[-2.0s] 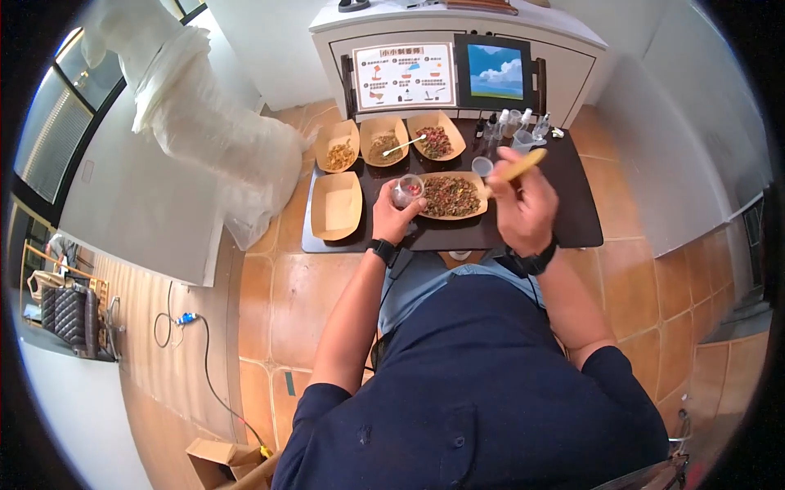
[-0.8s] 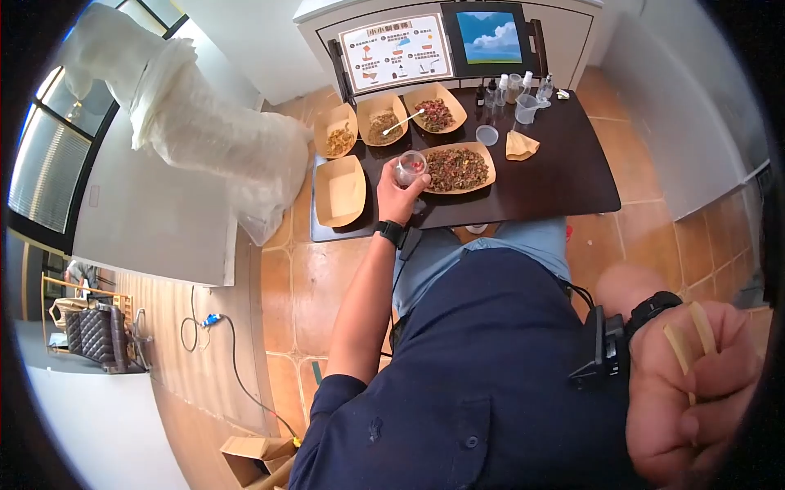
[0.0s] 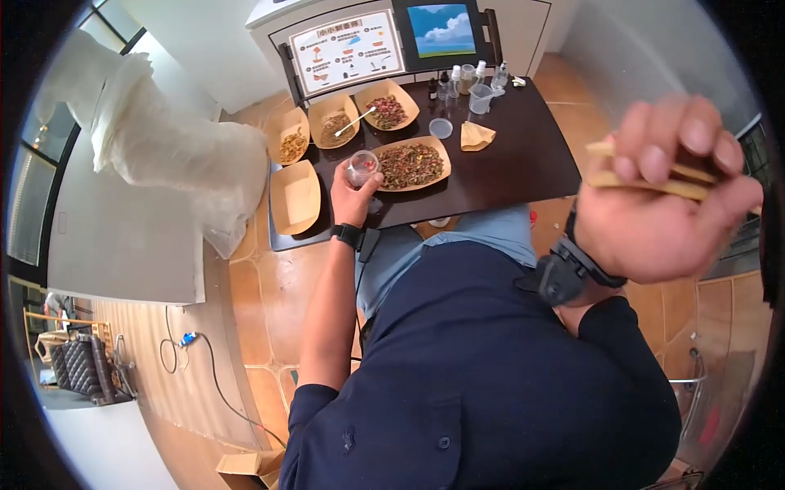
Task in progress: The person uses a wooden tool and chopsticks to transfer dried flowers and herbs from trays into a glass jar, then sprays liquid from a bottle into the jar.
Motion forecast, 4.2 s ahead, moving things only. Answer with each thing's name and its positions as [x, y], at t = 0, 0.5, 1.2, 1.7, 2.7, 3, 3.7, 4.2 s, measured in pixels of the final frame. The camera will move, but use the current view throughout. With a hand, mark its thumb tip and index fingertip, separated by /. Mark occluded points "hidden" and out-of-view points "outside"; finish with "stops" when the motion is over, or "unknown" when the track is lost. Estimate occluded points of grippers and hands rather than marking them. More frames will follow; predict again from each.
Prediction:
wooden tweezers: [656, 175] [460, 112] [455, 135] [448, 136] [445, 129] stops
right hand: [754, 211]/[720, 169] [442, 103]/[447, 117] [440, 137]/[443, 136] [435, 138]/[437, 139] [438, 125]/[435, 126] [439, 127]/[434, 125] [433, 126]/[428, 124] [434, 132]/[432, 130]

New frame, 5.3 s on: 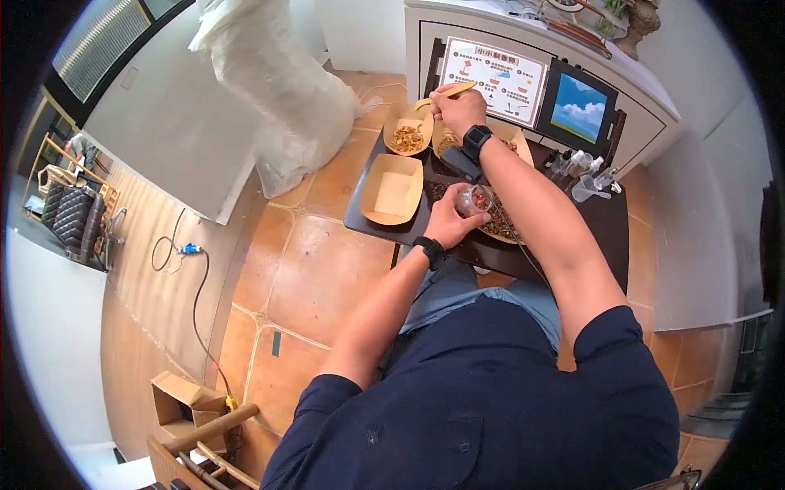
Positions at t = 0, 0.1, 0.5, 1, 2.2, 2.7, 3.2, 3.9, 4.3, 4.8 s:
wooden tweezers: [444, 94] [447, 91] [446, 89] [493, 106] [551, 232] [550, 212] [550, 234] [549, 225] [535, 220] [548, 214]
right hand: [431, 93]/[433, 94] [434, 90]/[435, 91] [432, 87]/[434, 87] [481, 104]/[481, 103] [538, 236]/[540, 228] [538, 214]/[540, 206] [538, 238]/[540, 229] [539, 224]/[539, 221] [524, 219]/[525, 216] [539, 210]/[538, 208]

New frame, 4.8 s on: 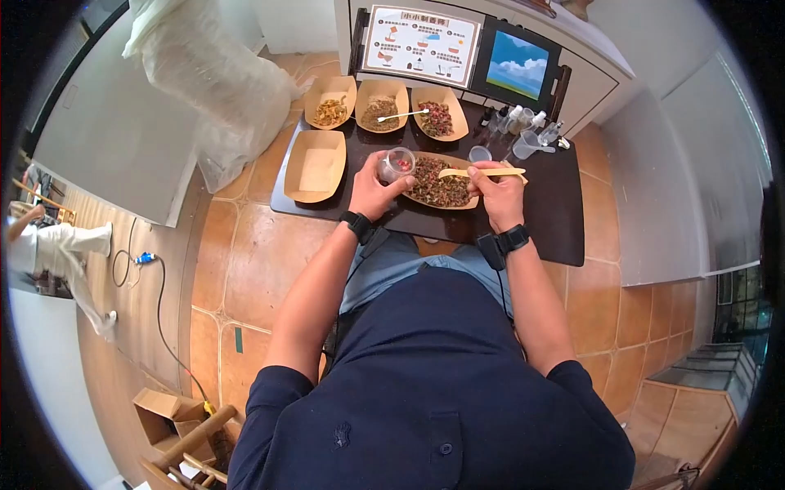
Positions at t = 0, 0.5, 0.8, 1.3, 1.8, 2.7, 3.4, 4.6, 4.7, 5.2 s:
right hand: [471, 169]/[470, 167] [488, 162]/[483, 161] [492, 158]/[485, 162] [486, 157]/[482, 155] [470, 166]/[471, 162] [456, 165]/[457, 165] [467, 158]/[468, 155] [456, 169]/[456, 169] [456, 168]/[456, 168] [467, 162]/[467, 160]

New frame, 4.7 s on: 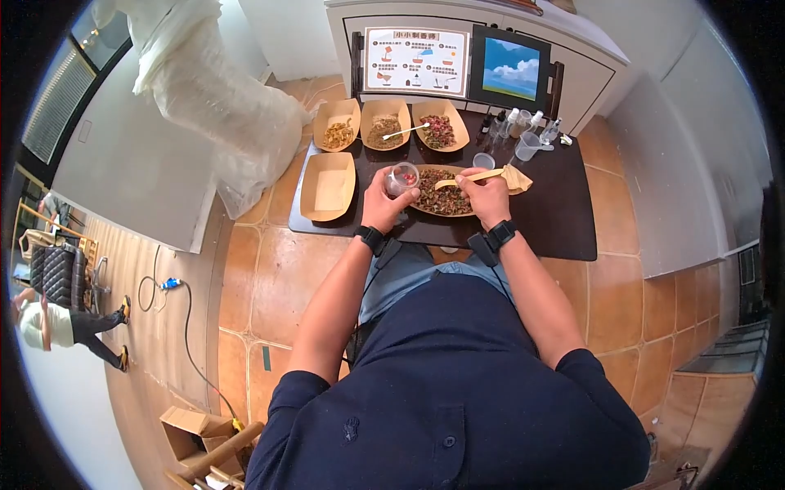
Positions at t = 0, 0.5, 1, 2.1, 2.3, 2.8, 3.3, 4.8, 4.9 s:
wooden tweezers: [470, 179] [480, 171] [465, 156] [471, 175] [470, 177] [474, 173] [474, 157] [482, 189] [482, 191]
right hand: [459, 177]/[459, 177] [468, 169]/[468, 167] [455, 152]/[455, 149] [459, 175]/[460, 177] [459, 176]/[459, 177] [464, 172]/[463, 172] [466, 153]/[465, 150] [474, 186]/[476, 183] [473, 187]/[475, 185]

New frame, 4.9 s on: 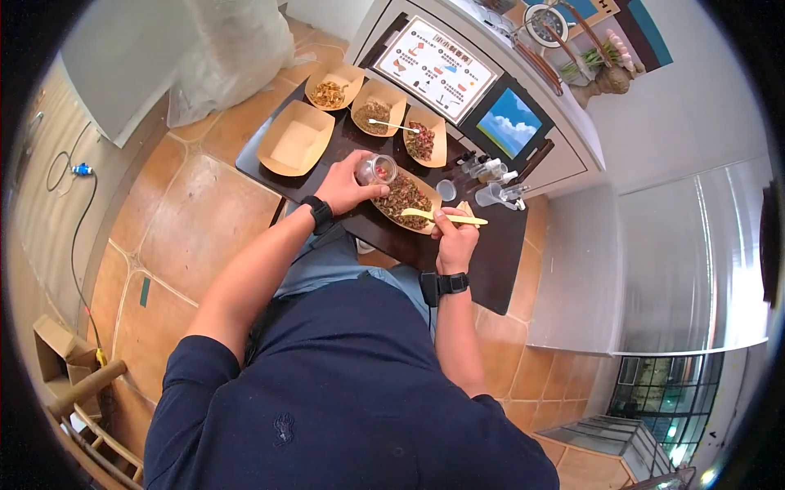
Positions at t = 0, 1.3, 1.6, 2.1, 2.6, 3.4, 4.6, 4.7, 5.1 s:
wooden tweezers: [444, 217] [441, 208] [446, 214] [443, 207] [443, 206] [447, 176] [442, 188] stops
right hand: [438, 210]/[440, 209] [429, 203]/[433, 200] [438, 208]/[440, 205] [436, 200]/[437, 199] [435, 200]/[436, 199] [442, 168]/[443, 166] [436, 182]/[436, 182] stops

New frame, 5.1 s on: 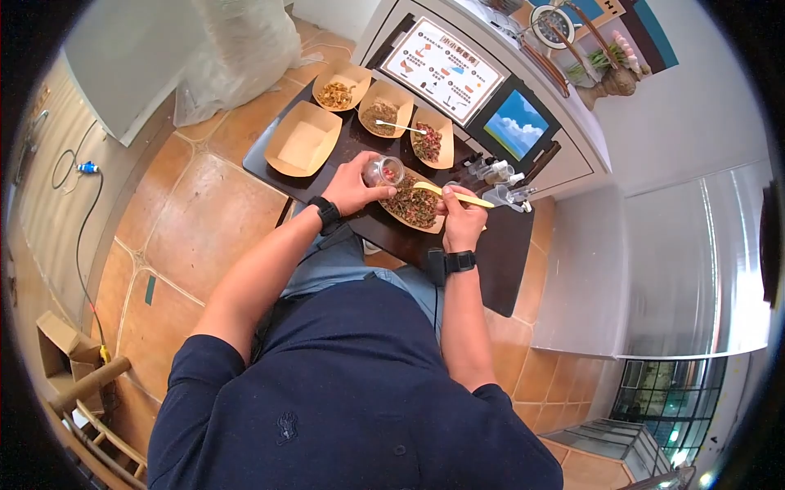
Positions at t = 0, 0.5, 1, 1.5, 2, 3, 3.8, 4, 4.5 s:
right hand: [446, 188]/[448, 186] [450, 192]/[451, 192] [443, 195]/[444, 195] [438, 191]/[439, 190] [435, 191]/[435, 190] [444, 201]/[446, 194] [441, 196]/[442, 194] [441, 203]/[442, 201] [427, 198]/[429, 192]

